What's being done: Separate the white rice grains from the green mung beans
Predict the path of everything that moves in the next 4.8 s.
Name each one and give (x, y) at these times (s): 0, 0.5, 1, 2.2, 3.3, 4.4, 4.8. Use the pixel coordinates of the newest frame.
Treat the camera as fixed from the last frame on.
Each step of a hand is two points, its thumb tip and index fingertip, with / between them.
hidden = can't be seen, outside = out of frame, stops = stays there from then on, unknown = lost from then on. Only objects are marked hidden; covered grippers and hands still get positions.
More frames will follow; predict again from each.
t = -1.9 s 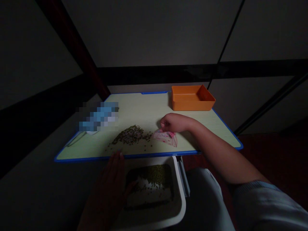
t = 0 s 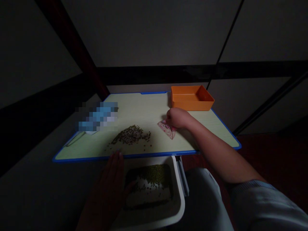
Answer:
pink transparent protractor: (167, 129) (169, 127) (173, 126) (156, 120) (148, 114) (152, 127) (155, 125)
right hand: (165, 122)/(169, 121) (166, 120)/(170, 121) (171, 119)/(174, 119) (157, 116)/(160, 116) (151, 109)/(153, 111) (156, 122)/(154, 124) (157, 119)/(159, 122)

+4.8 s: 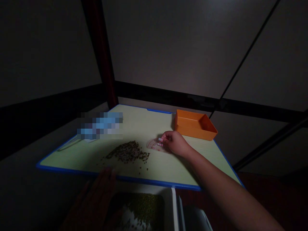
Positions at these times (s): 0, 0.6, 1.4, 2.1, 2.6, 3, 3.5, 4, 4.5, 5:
pink transparent protractor: (156, 146) (157, 151) (162, 153) (163, 160) (164, 159) (167, 153) (173, 145) (163, 156) (160, 157) (160, 160)
right hand: (160, 140)/(161, 143) (162, 145)/(161, 148) (168, 148)/(166, 150) (166, 154)/(164, 157) (166, 152)/(167, 155) (170, 147)/(172, 149) (177, 141)/(178, 143) (167, 150)/(166, 152) (162, 151)/(162, 153) (162, 153)/(162, 157)

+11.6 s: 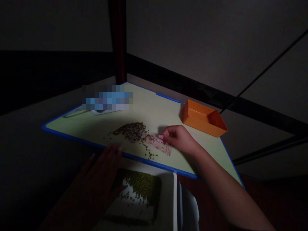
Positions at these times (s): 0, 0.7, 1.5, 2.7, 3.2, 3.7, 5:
pink transparent protractor: (159, 144) (157, 143) (153, 141) (154, 150) (153, 149) (149, 144) (155, 153)
right hand: (161, 138)/(163, 142) (158, 136)/(160, 140) (154, 134)/(152, 137) (155, 142)/(158, 145) (156, 142)/(157, 145) (150, 137)/(150, 139) (158, 144)/(162, 147)

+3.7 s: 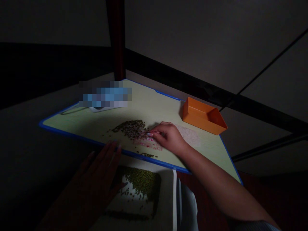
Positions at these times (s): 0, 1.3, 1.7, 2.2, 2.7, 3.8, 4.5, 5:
pink transparent protractor: (149, 142) (155, 150) (154, 151) (153, 151) (154, 151) (153, 151) (163, 132) (162, 132)
right hand: (150, 134)/(149, 136) (158, 141)/(162, 145) (157, 142)/(162, 146) (155, 143)/(161, 146) (155, 143)/(161, 146) (155, 143)/(161, 147) (167, 125)/(170, 129) (165, 126)/(167, 130)

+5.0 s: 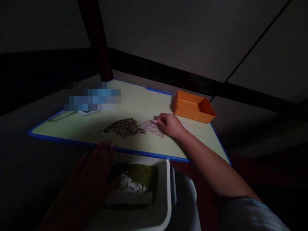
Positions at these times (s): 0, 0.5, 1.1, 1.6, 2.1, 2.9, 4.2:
pink transparent protractor: (153, 128) (153, 131) (153, 134) (152, 133) (152, 134) (157, 126) (148, 122)
right hand: (155, 121)/(158, 125) (154, 124)/(157, 127) (154, 128)/(158, 130) (153, 127)/(158, 130) (153, 128)/(157, 130) (159, 119)/(162, 122) (152, 116)/(153, 119)

